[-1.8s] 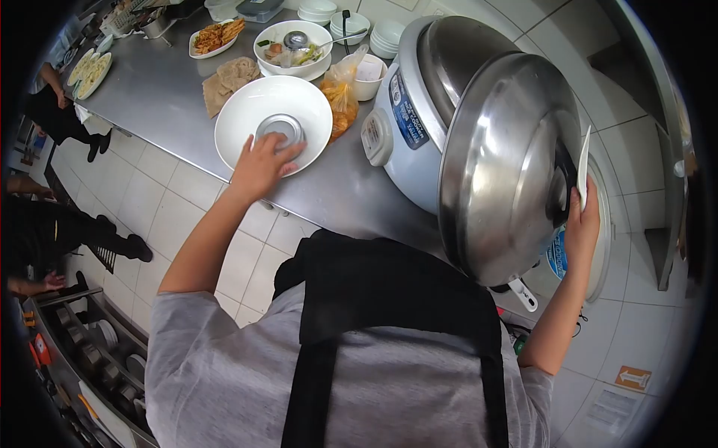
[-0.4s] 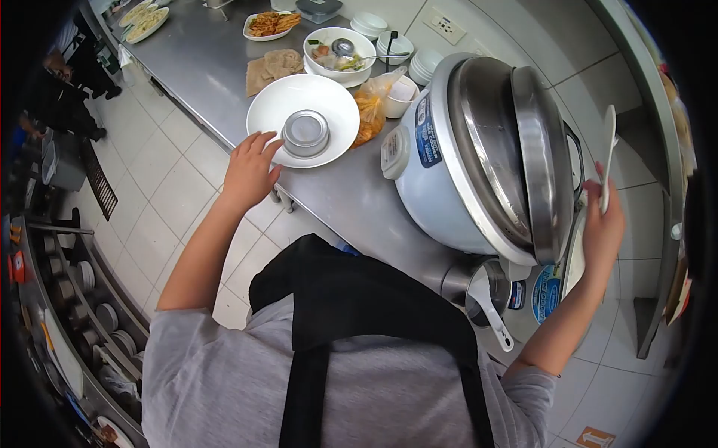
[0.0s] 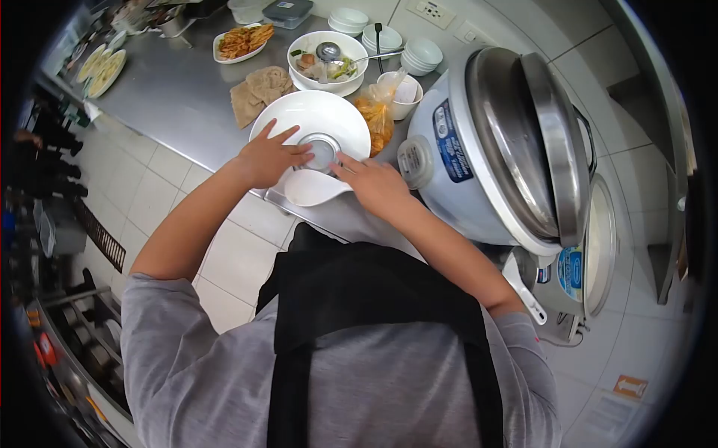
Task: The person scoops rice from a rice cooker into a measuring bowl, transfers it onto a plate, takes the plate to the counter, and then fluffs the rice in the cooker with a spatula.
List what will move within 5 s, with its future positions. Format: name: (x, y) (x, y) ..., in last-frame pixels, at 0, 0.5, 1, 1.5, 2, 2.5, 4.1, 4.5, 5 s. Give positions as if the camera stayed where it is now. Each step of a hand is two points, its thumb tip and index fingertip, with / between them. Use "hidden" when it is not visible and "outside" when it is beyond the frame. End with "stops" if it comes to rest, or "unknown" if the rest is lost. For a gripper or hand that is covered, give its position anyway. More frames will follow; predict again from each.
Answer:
wide white deep plate: (311, 134) (311, 134) (311, 134) (311, 134) (311, 134) (311, 134) (238, 236) (170, 406) outside
round measuring cup rice mold: (319, 153) (320, 146) (313, 152) (329, 148) (388, 213) (400, 229) (481, 242) stops
short white rice paddle: (328, 187) (311, 187) (305, 185) (306, 178) (429, 211) (439, 239) (544, 250) hidden hidden
left hand: (284, 163)/(310, 157) (296, 155)/(300, 157) (286, 144)/(299, 145) (310, 126)/(319, 129) (316, 136)/(318, 131) (380, 250)/(387, 244) (230, 241)/(235, 229) unknown
right hand: (358, 182)/(339, 171) (329, 165)/(327, 164) (333, 175)/(324, 163) (341, 178)/(336, 166) (392, 227)/(398, 221) (421, 251)/(405, 242) (534, 268)/(537, 265) unknown

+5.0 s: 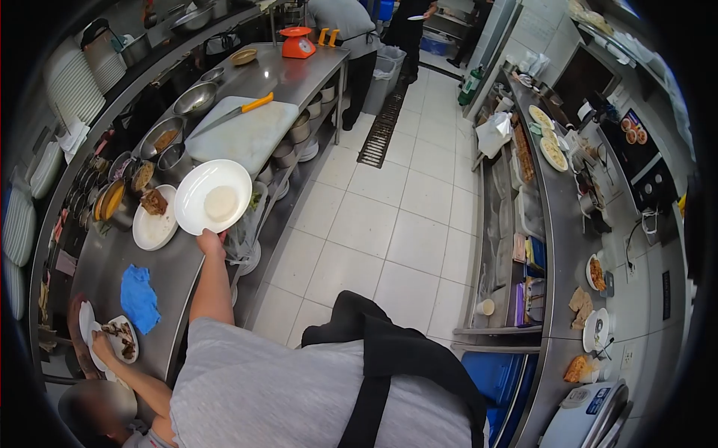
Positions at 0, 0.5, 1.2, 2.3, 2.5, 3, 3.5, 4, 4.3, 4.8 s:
wide white deep plate: (213, 197) (209, 189) (191, 199) stops
short white rice paddle: hidden hidden (466, 447) outside outside outside outside stops
steel lid with black handle: (611, 426) (611, 426) (611, 426) (611, 426) (611, 426) (611, 426) (611, 426) outside hidden hidden
left hand: (208, 227)/(209, 219) (200, 222)/(198, 216) (424, 267)/(430, 274) unknown
right hand: (503, 439)/(503, 445) (471, 385)/(477, 389) (445, 418)/(450, 422) outside outside outside outside unknown

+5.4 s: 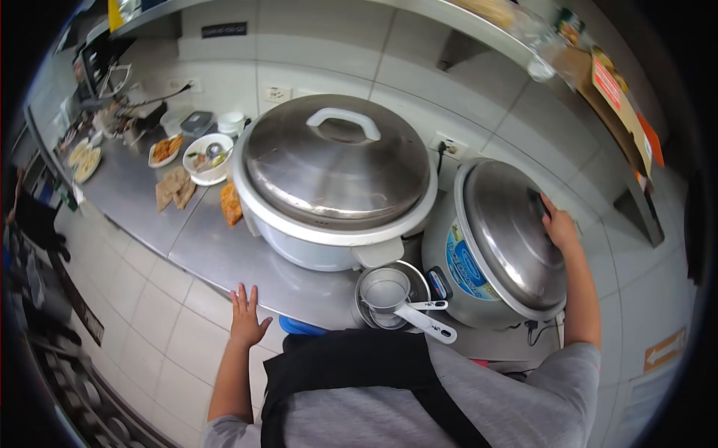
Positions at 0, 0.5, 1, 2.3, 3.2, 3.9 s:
steel lid with black handle: (517, 232) (538, 295) stops
steel lid with white handle: (334, 159) (340, 156) (433, 147) (498, 224) (509, 210) (509, 210)
left hand: (270, 321)/(252, 287) (270, 324)/(252, 288) (267, 323)/(253, 287) (295, 396)/(278, 376) (222, 397)/(225, 396) unknown
right hand: (545, 217)/(544, 194) (356, 117)/(357, 102) (452, 109)/(453, 97) (517, 231)/(518, 215) (398, 330)/(396, 334) (328, 335)/(328, 336)

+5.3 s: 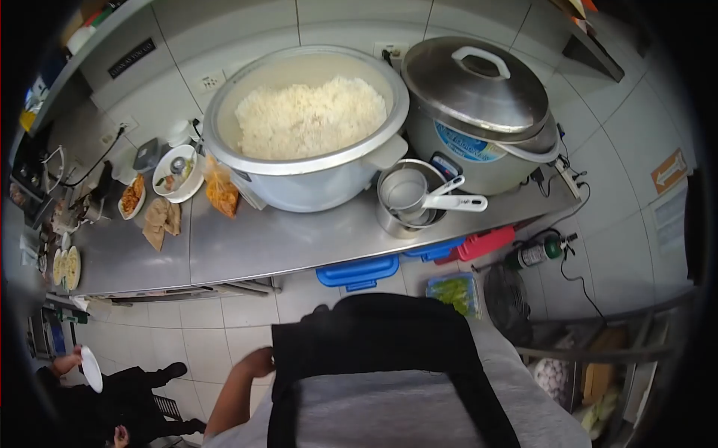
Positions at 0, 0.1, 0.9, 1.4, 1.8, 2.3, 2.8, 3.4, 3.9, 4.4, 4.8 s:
long white rice spatula: (448, 203) (448, 203) (455, 194) (440, 98) (330, 62) (336, 81) (367, 70) (366, 77) (379, 76) (396, 103) (377, 104)
left hand: (281, 366)/(284, 358) (261, 346)/(265, 338) (239, 239)/(240, 225) (246, 192)/(213, 174) (257, 192)/(215, 170) (275, 204)/(241, 184) (268, 200)/(234, 178) stops
right hand: (455, 327)/(449, 327) (449, 336)/(442, 337) (440, 193)/(439, 191) (439, 92)/(434, 84) (320, 66)/(321, 61) (325, 92)/(328, 80) (352, 78)/(360, 69) (349, 90)/(359, 76) (370, 90)/(372, 83) (377, 121)/(387, 108) (354, 122)/(369, 108)

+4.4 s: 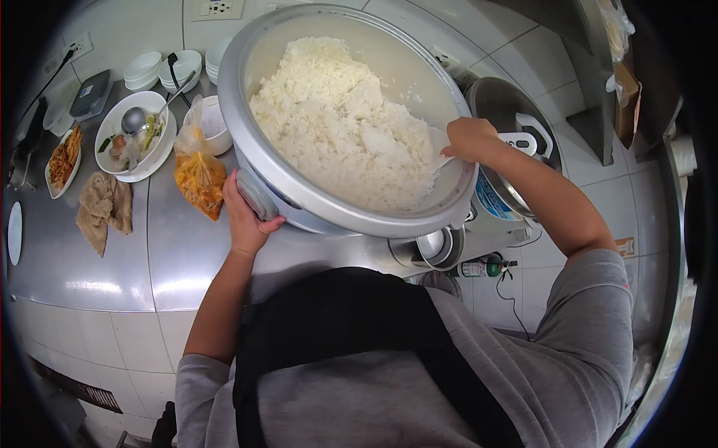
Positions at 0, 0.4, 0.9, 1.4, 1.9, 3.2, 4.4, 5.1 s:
long white rice spatula: (471, 143) (463, 143) (396, 50) (388, 36) (427, 81) (473, 68) (368, 97) (367, 77)
right hand: (449, 156)/(461, 145) (436, 154)/(453, 143) (389, 45)/(388, 43) (380, 45)/(378, 43) (417, 83)/(418, 79) (474, 74)/(470, 59) (344, 105)/(339, 97) (336, 62)/(340, 63)

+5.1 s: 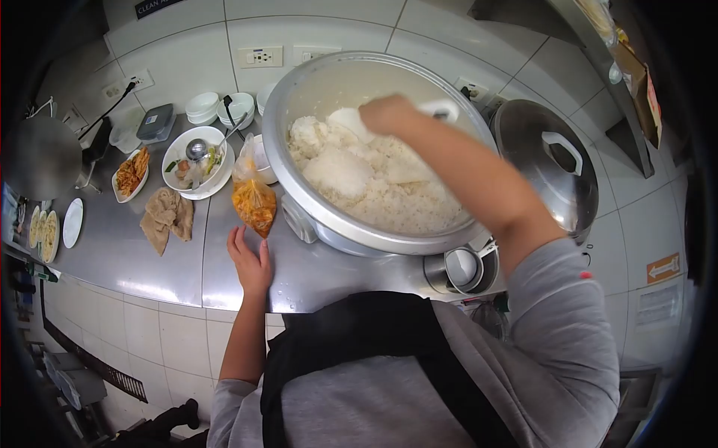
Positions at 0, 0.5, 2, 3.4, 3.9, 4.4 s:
long white rice spatula: (388, 116) (360, 94) (412, 114) (353, 159) (375, 133) (385, 163)
right hand: (359, 106)/(365, 105) (343, 116)/(348, 116) (377, 130)/(378, 132) (355, 161)/(349, 153) (364, 146)/(361, 138) (372, 156)/(367, 150)

